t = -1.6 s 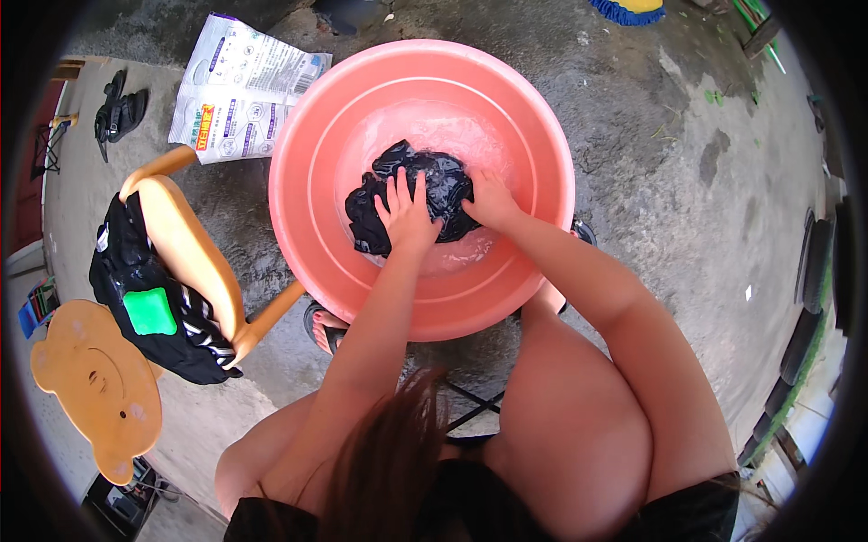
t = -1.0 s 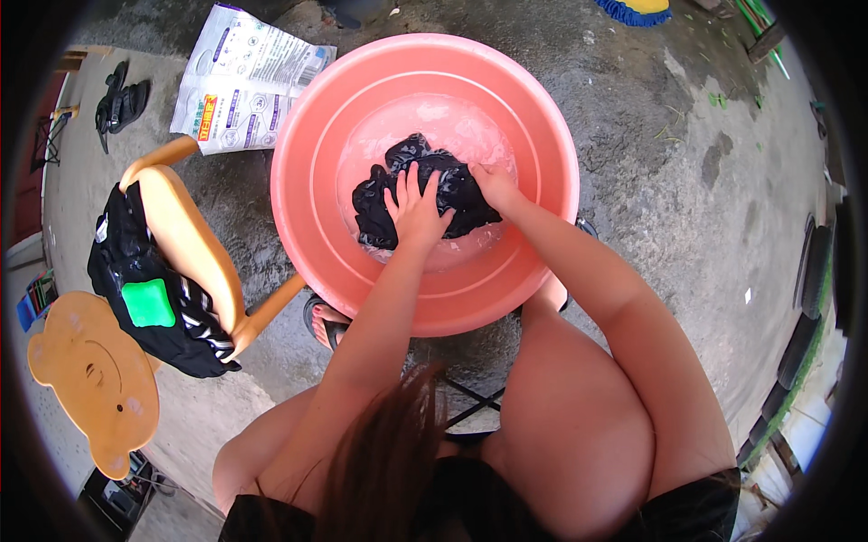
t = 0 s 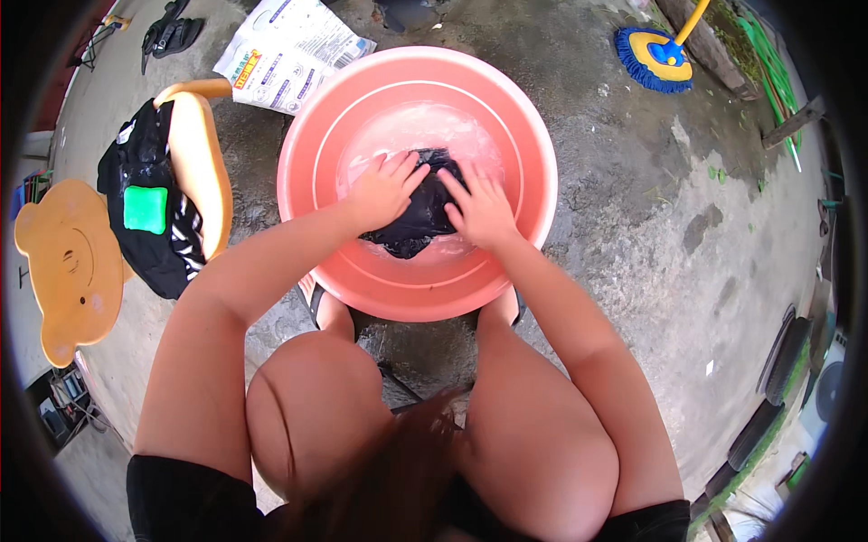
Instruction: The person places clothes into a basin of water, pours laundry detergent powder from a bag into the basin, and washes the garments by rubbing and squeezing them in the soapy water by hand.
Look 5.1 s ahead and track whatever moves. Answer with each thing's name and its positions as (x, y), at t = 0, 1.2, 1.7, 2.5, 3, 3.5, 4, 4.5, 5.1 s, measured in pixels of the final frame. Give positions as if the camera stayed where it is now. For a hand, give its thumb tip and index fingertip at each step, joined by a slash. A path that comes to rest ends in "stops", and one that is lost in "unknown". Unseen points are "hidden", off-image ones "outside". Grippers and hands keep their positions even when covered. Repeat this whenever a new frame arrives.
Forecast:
wet black garment: (423, 206) (457, 199) (436, 176) (414, 195) (383, 202) (388, 218) (416, 197) (445, 182) (428, 203)
left hand: (405, 203)/(420, 172) (414, 165)/(428, 188) (415, 156)/(437, 160) (422, 174)/(446, 166) (386, 144)/(433, 148) (408, 160)/(431, 165) (357, 172)/(370, 184) (383, 207)/(392, 173) (402, 239)/(383, 226)
right hand: (460, 206)/(455, 176) (489, 158)/(460, 159) (466, 130)/(462, 128) (437, 153)/(431, 142) (389, 218)/(368, 160) (385, 222)/(393, 206) (470, 194)/(466, 180) (466, 230)/(457, 212) (482, 205)/(482, 197)

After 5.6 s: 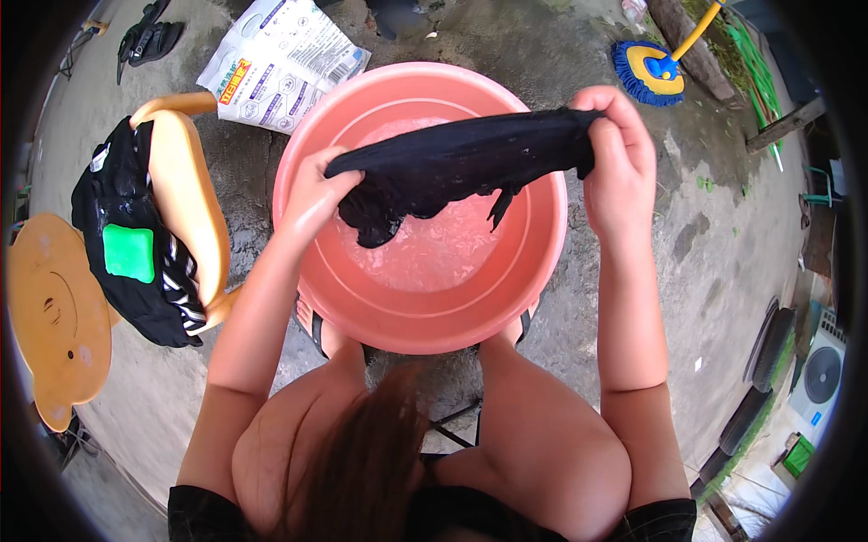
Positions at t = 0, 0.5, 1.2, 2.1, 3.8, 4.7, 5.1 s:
wet black garment: (450, 163) (425, 170) (424, 207) (424, 217) (417, 203) (411, 216) (385, 186)
left hand: (356, 178)/(358, 174) (396, 208)/(382, 218) (396, 277)/(404, 224) (390, 265)/(415, 228) (444, 191)/(453, 183) (386, 166)/(439, 179) (399, 162)/(429, 160)
right hand: (584, 122)/(566, 112) (514, 181)/(511, 180) (457, 266)/(451, 228) (470, 257)/(443, 229) (456, 168)/(439, 154) (432, 212)/(399, 176) (387, 231)/(376, 210)

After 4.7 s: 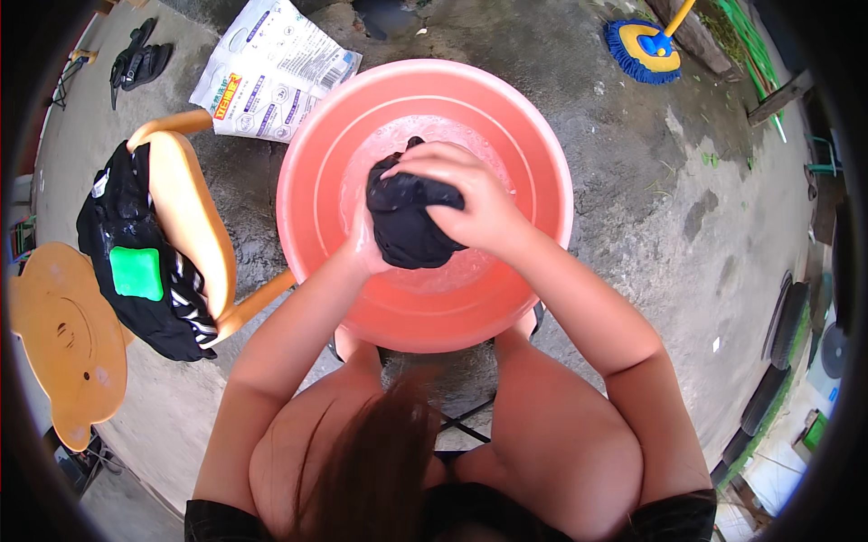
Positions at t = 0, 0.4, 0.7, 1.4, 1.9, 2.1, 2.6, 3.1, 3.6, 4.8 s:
wet black garment: (412, 214) (385, 187) (411, 207) (416, 195) (426, 192) (434, 195) (431, 198) (429, 210) (441, 220) (426, 223)
left hand: (384, 167)/(438, 176) (397, 162)/(426, 157) (408, 171)/(423, 171) (362, 198)/(384, 208) (410, 235)/(401, 215) (410, 230)/(398, 226) (410, 212)/(418, 231) (441, 285)/(427, 274) (437, 304)/(419, 302) (400, 210)/(402, 194)
right hand: (432, 208)/(396, 175) (389, 231)/(376, 211) (415, 208)/(406, 179) (483, 208)/(486, 178) (462, 208)/(462, 208) (482, 190)/(479, 197) (451, 224)/(460, 220) (445, 255)/(455, 251) (528, 158)/(508, 158) (485, 210)/(471, 212)

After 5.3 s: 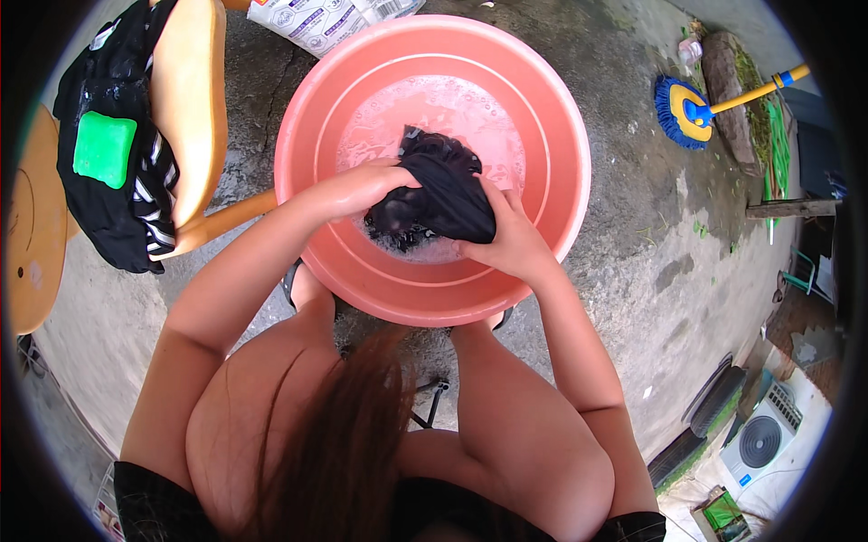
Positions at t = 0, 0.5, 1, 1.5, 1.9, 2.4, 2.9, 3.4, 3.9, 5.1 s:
wet black garment: (437, 194) (443, 210) (429, 200) (435, 209) (432, 194) (436, 183) (436, 187) (434, 181) (423, 175) (438, 156)
left hand: (420, 178)/(427, 182) (400, 220)/(401, 196) (417, 164)/(426, 171) (385, 204)/(391, 192) (385, 153)/(403, 156) (382, 133)/(379, 103) (397, 171)/(383, 156) (406, 128)/(421, 125) (412, 130)/(451, 125) (432, 191)/(433, 171)
right hand: (464, 239)/(484, 187) (496, 209)/(474, 194) (480, 227)/(484, 208) (474, 217)/(489, 198) (496, 218)/(487, 214) (505, 169)/(514, 152) (471, 236)/(472, 210) (467, 211)/(475, 186) (458, 177)/(459, 156) (468, 216)/(460, 214)

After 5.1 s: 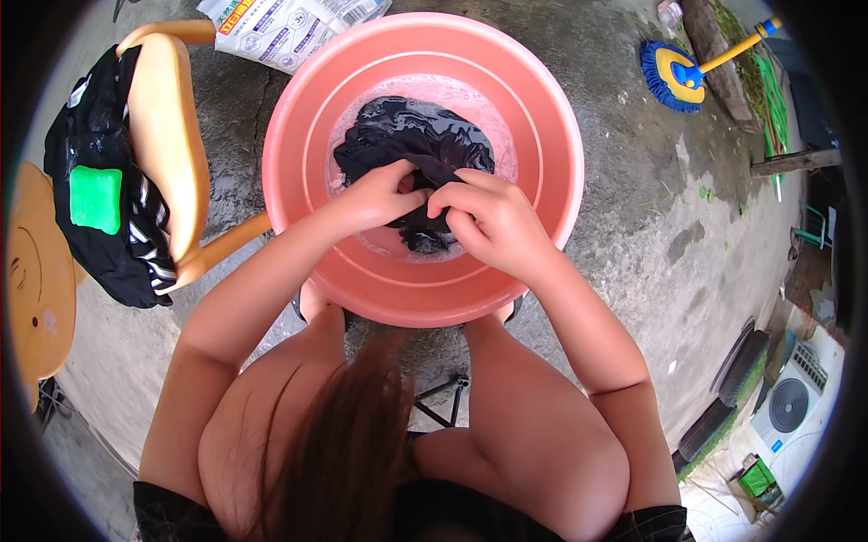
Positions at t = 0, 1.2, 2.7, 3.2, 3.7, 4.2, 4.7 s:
wet black garment: (418, 156) (432, 171) (550, 84) (436, 155) (420, 163) (428, 159) (422, 153)
left hand: (419, 192)/(419, 171) (401, 190)/(396, 171) unknown
right hand: (453, 213)/(444, 211) (491, 168)/(492, 143) unknown

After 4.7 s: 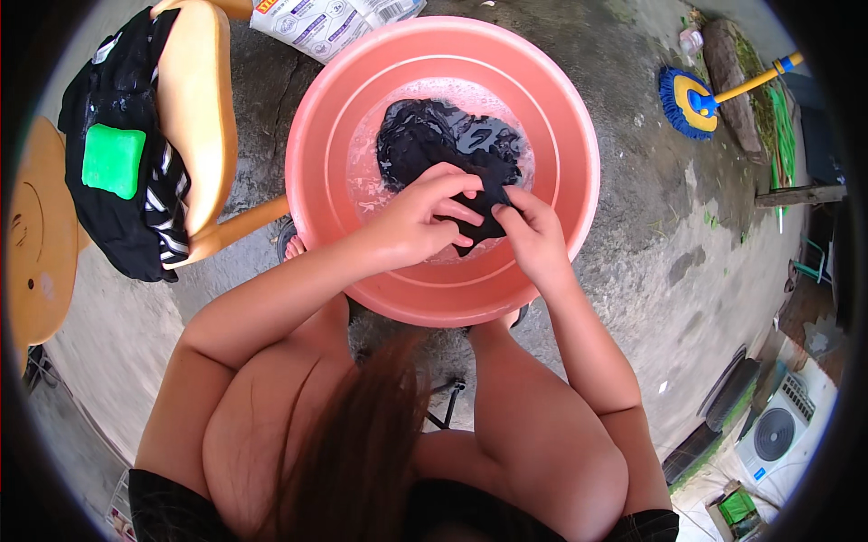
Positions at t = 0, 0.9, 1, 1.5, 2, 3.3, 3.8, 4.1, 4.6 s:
wet black garment: (452, 154) (471, 180) (471, 186) (486, 181) (482, 187) (489, 174) (475, 181) (480, 183) (486, 169)
left hand: (451, 227)/(476, 186) (447, 216)/(445, 231) (442, 230)/(439, 237) (453, 205)/(432, 195) (474, 277)/(469, 271) (468, 167)/(458, 179) (459, 221)/(451, 197) (433, 177)/(433, 160) (432, 154)/(455, 128)
right hand: (495, 210)/(485, 199) (582, 188)/(558, 164) (577, 193)/(553, 169) (571, 181)/(547, 155) (550, 185)/(540, 159) (486, 211)/(499, 180) (514, 197)/(503, 181) (537, 187)/(524, 171) (526, 185)/(543, 159)

